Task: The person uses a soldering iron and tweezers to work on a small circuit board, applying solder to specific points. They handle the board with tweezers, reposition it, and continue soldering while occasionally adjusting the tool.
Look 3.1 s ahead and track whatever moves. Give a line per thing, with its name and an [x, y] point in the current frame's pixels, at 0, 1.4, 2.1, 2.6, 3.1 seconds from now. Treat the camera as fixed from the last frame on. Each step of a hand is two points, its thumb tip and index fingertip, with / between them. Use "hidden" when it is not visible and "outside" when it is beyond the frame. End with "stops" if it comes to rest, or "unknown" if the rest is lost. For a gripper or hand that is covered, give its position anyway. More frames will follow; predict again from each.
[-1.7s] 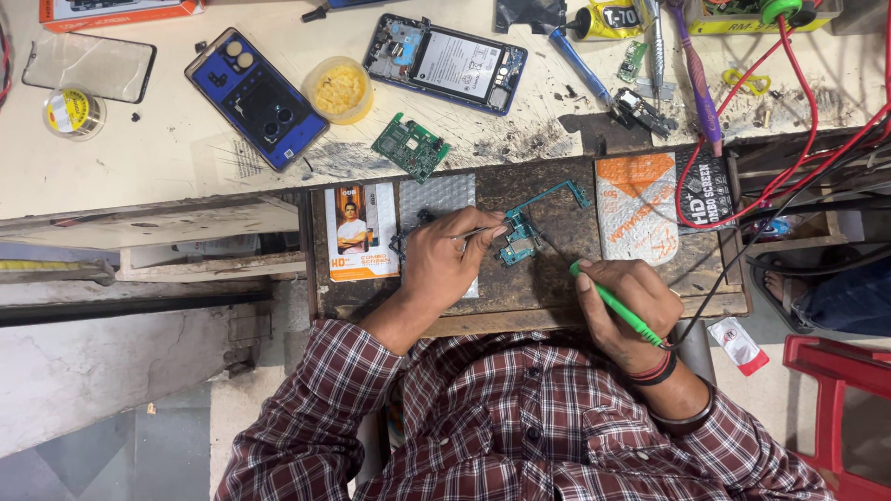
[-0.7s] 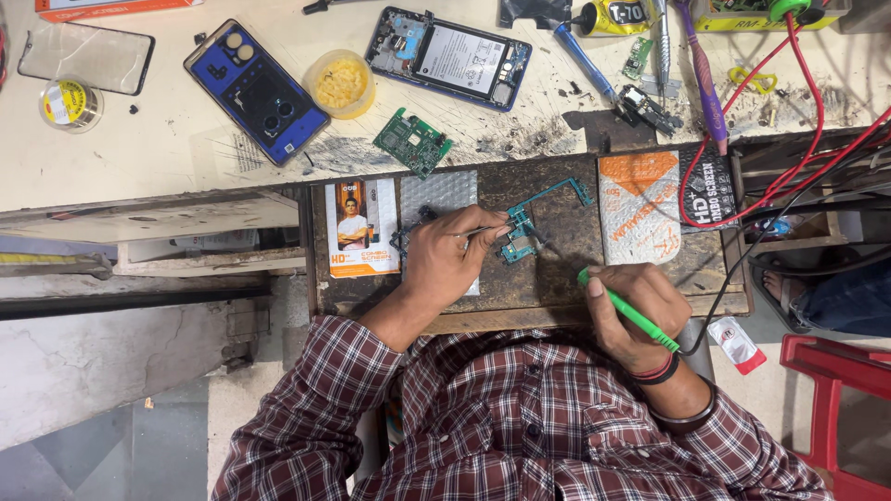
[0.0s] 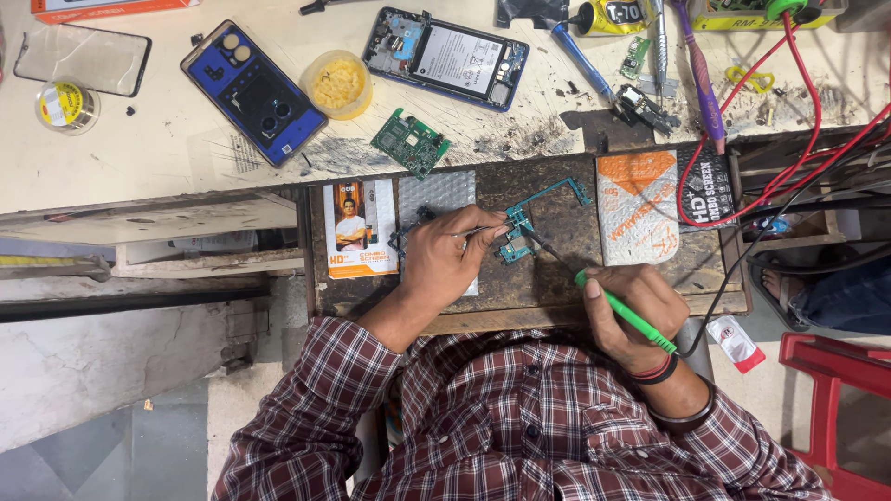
green-handled soldering iron: [597, 291] [628, 228] [651, 224] [658, 220] [655, 253]
metal tweezers: [475, 232] [482, 226] [483, 223] stops
right hand: [590, 275]/[596, 281] [619, 239]/[616, 226] [648, 252]/[668, 236] [659, 261]/[659, 241] [664, 274]/[675, 253]

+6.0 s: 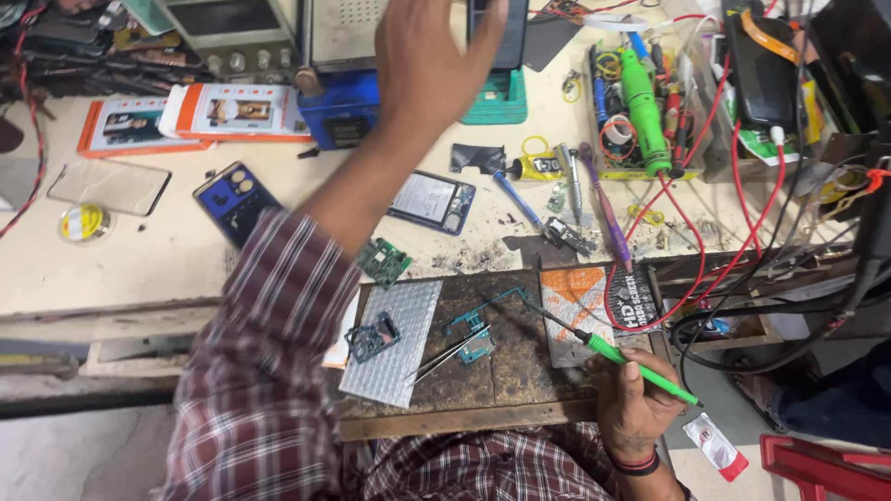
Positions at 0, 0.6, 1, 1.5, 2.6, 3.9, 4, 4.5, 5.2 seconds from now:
green-handled soldering iron: [608, 351] [603, 355] [604, 369] [611, 374] [609, 376] [574, 410] stops
metal tweezers: [445, 356] [453, 354] [459, 358] [469, 364] [463, 335] [470, 341] stops
left hand: [498, 27]/[469, 3] [457, 335]/[457, 321] [461, 364]/[459, 331] [457, 371]/[446, 365] [457, 340]/[466, 330] [474, 348]/[475, 336] stops
right hand: [631, 365]/[629, 354] [615, 360]/[613, 347] [602, 371]/[611, 362] [623, 377]/[626, 370] [615, 377]/[614, 366] [566, 395]/[576, 391] stops

